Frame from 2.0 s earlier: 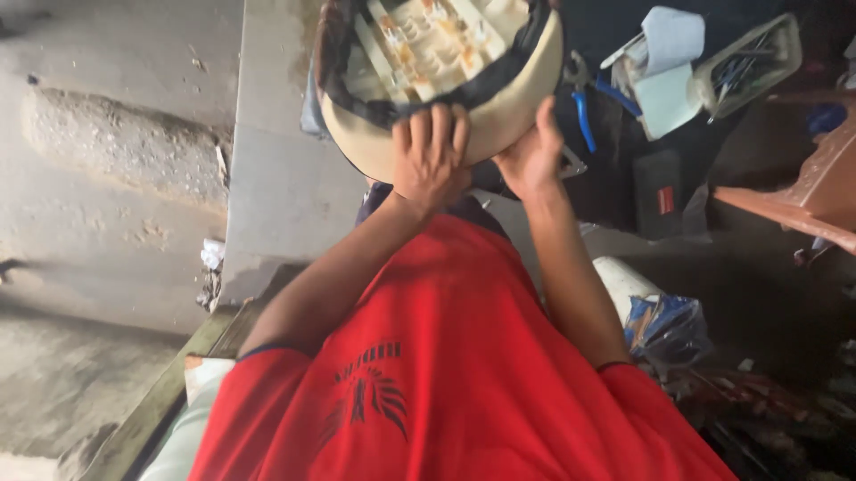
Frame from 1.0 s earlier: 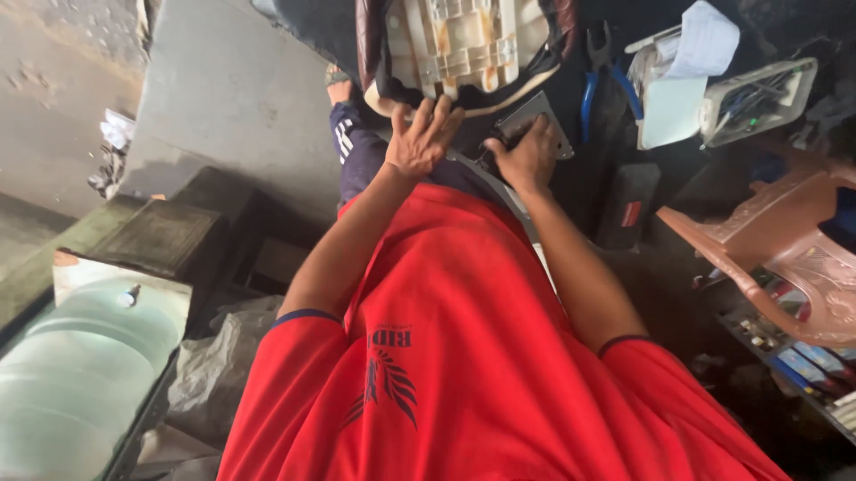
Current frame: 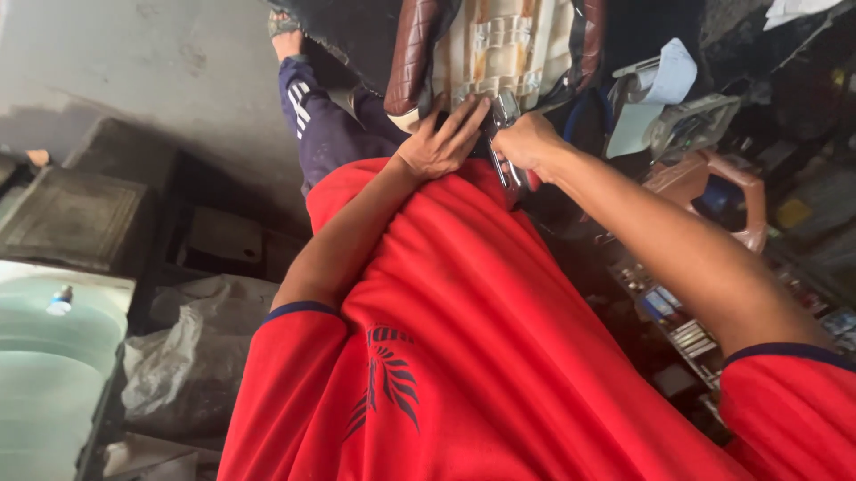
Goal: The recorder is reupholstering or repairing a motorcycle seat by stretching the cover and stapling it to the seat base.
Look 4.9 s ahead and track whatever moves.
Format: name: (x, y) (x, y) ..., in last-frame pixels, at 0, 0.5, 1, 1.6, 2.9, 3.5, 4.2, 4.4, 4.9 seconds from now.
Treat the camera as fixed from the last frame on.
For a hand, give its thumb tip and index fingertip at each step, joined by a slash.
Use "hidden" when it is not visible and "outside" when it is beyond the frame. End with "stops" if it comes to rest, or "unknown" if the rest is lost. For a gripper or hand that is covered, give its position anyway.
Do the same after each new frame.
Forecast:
brown and cream motorcycle seat: (498, 51) (488, 49) (493, 81) (540, 203) (553, 144) (466, 77) (472, 84) (465, 88) (467, 81)
metal staple gun: (508, 140) (537, 174) (546, 134) (546, 134) hidden (553, 169) (517, 158) (510, 164) (543, 162)
left hand: (473, 137)/(477, 117) (464, 139)/(474, 120) (421, 130)/(431, 97) (531, 181)/(501, 162) (513, 241)/(552, 197) (472, 183)/(485, 164) (481, 172)/(506, 152) (481, 173)/(502, 150) (483, 171)/(511, 149)
right hand: (496, 146)/(497, 153) (532, 181)/(534, 168) (446, 152)/(475, 131) (534, 260)/(569, 209) (578, 218)/(596, 182) (548, 183)/(554, 167) (524, 177)/(529, 173) (520, 177)/(526, 174) (543, 187)/(545, 168)

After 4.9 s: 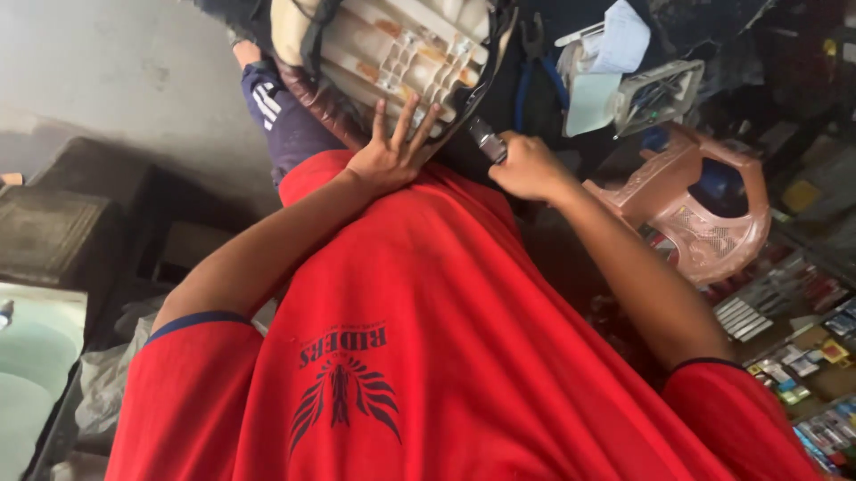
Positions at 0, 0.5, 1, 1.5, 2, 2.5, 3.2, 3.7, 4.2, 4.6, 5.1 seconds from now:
brown and cream motorcycle seat: (399, 60) (403, 69) (400, 60) (388, 48) (398, 59) (397, 48) (403, 83) (416, 96) (399, 60) (389, 81) (399, 86)
metal staple gun: (490, 143) (473, 137) (502, 118) (480, 97) (509, 92) (495, 70) (471, 183) (453, 168) (434, 168) (411, 180) (411, 163)
left hand: (427, 155)/(453, 130) (428, 156)/(452, 125) (422, 156)/(442, 132) (422, 152)/(433, 125) (421, 157)/(441, 135) (426, 156)/(443, 130) (424, 157)/(433, 140) (428, 174)/(430, 83) (401, 165)/(428, 85) (385, 157)/(416, 92) (364, 159)/(399, 122)
right hand: (490, 169)/(494, 150) (484, 147)/(489, 140) (509, 144)/(511, 124) (489, 118)/(499, 104) (526, 114)/(524, 93) (508, 91)/(518, 83) (475, 199)/(470, 188) (443, 179)/(450, 184) (430, 191)/(438, 188) (414, 203)/(413, 210) (398, 175)/(402, 177)

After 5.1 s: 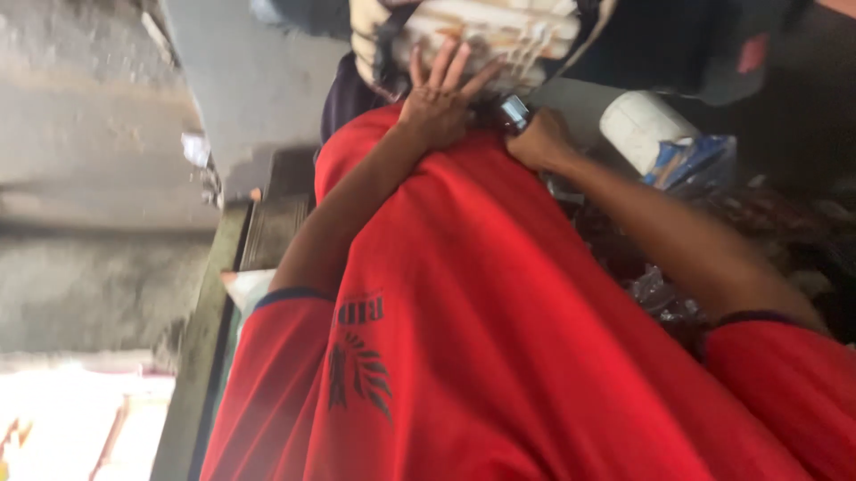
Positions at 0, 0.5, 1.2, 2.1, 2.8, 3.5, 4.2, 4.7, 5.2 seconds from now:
brown and cream motorcycle seat: (479, 40) (459, 59) (472, 46) hidden (485, 85) (479, 72) (487, 70) (487, 60) (637, 48)
metal staple gun: (515, 116) (491, 147) (520, 138) (497, 127) (539, 169) (488, 146) (502, 134) (629, 45) (630, 1)
left hand: (468, 129)/(489, 81) (460, 133)/(489, 68) (426, 63)/(447, 27) unknown
right hand: (504, 134)/(510, 133) (499, 175)/(499, 176) (524, 179)/(514, 166) (493, 156)/(503, 154) (541, 203)/(548, 201) (499, 178)/(512, 182) (500, 155)/(511, 157) (616, 60)/(639, 53) (629, 134)/(666, 74)

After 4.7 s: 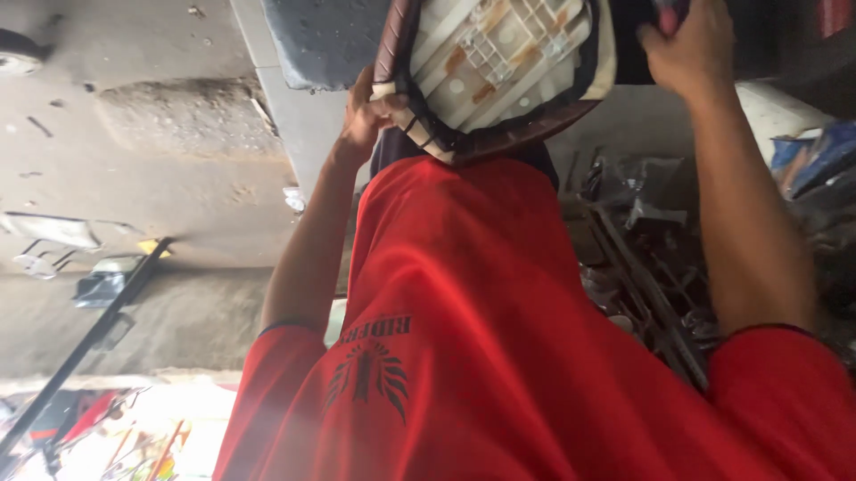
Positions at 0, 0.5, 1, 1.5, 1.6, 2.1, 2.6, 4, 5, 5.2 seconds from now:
brown and cream motorcycle seat: (492, 64) (603, 22) (543, 17) (473, 17) (471, 18) (468, 38) (461, 43) (471, 74) (482, 72) (483, 65)
metal staple gun: (667, 16) outside stops
white pen with blue cap: hidden hidden hidden hidden outside outside (484, 92) hidden hidden hidden
black drawstring cord: hidden (549, 115) (464, 132) (416, 142) (423, 147) (433, 142) (415, 150) (410, 144) (377, 104) (360, 104)
left hand: (401, 103)/(392, 65) (502, 83)/(467, 33) (476, 165)/(453, 143) (424, 150)/(413, 141) (416, 168)/(409, 153) (446, 150)/(418, 131) (408, 160)/(406, 153) (388, 148)/(391, 131) (351, 102)/(345, 100) (323, 93)/(316, 96)
right hand: (650, 36)/(680, 23) (600, 119)/(637, 44) (499, 171)/(508, 84) outside outside outside (521, 82)/(489, 93) (426, 152)/(441, 144) (483, 135)/(485, 139) (490, 135)/(496, 135)

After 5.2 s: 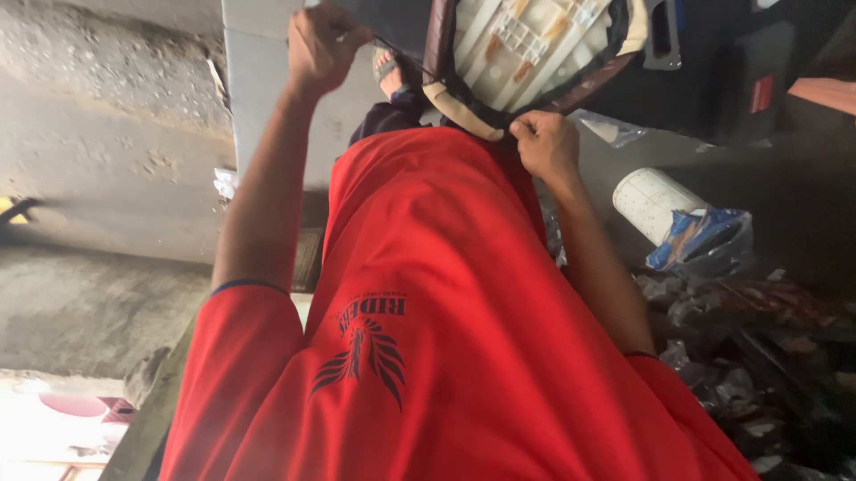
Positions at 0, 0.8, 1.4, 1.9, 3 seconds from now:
brown and cream motorcycle seat: (528, 51) (522, 35) (526, 32) (528, 20) (527, 30)
black drawstring cord: (399, 56) (412, 78) (466, 101) (423, 71) (476, 102)
left hand: (367, 32)/(355, 34) (398, 21)/(401, 40) (451, 103)/(426, 102) (406, 75)/(396, 78) (467, 79)/(471, 100)
right hand: (513, 120)/(516, 123) (516, 101)/(520, 107) (498, 88)/(494, 105) (493, 94)/(501, 106) (479, 118)/(480, 116)

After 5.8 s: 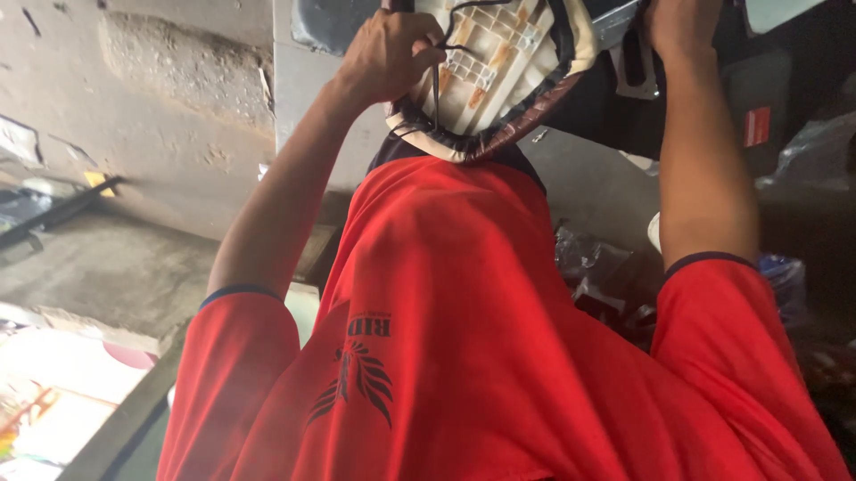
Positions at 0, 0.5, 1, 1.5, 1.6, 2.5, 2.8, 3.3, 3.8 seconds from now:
brown and cream motorcycle seat: (488, 67) (494, 58) (491, 63) (497, 71) (497, 82) (489, 81) (486, 82) (473, 85) (492, 70)
blue-handled pliers: hidden hidden (775, 7) (464, 162) (459, 159) (448, 164) (436, 159) (465, 194) (494, 120)
black drawstring cord: (448, 40) (435, 27) (434, 31) (455, 52) (455, 63) (472, 95) (467, 85) (383, 23) (452, 29)
left hand: (439, 55)/(432, 42) (419, 57)/(413, 43) (427, 54)/(417, 40) (452, 61)/(447, 46) (449, 68)/(445, 51) (453, 109)/(451, 98) (441, 89)/(443, 83) (402, 40)/(394, 45) (457, 55)/(448, 64)
right hand: outside/(665, 4) outside (770, 65)/(801, 14) (505, 211)/(448, 180) (493, 212)/(442, 176) (436, 174)/(419, 178) (414, 168)/(425, 183) (457, 225)/(444, 201) (462, 130)/(473, 112)

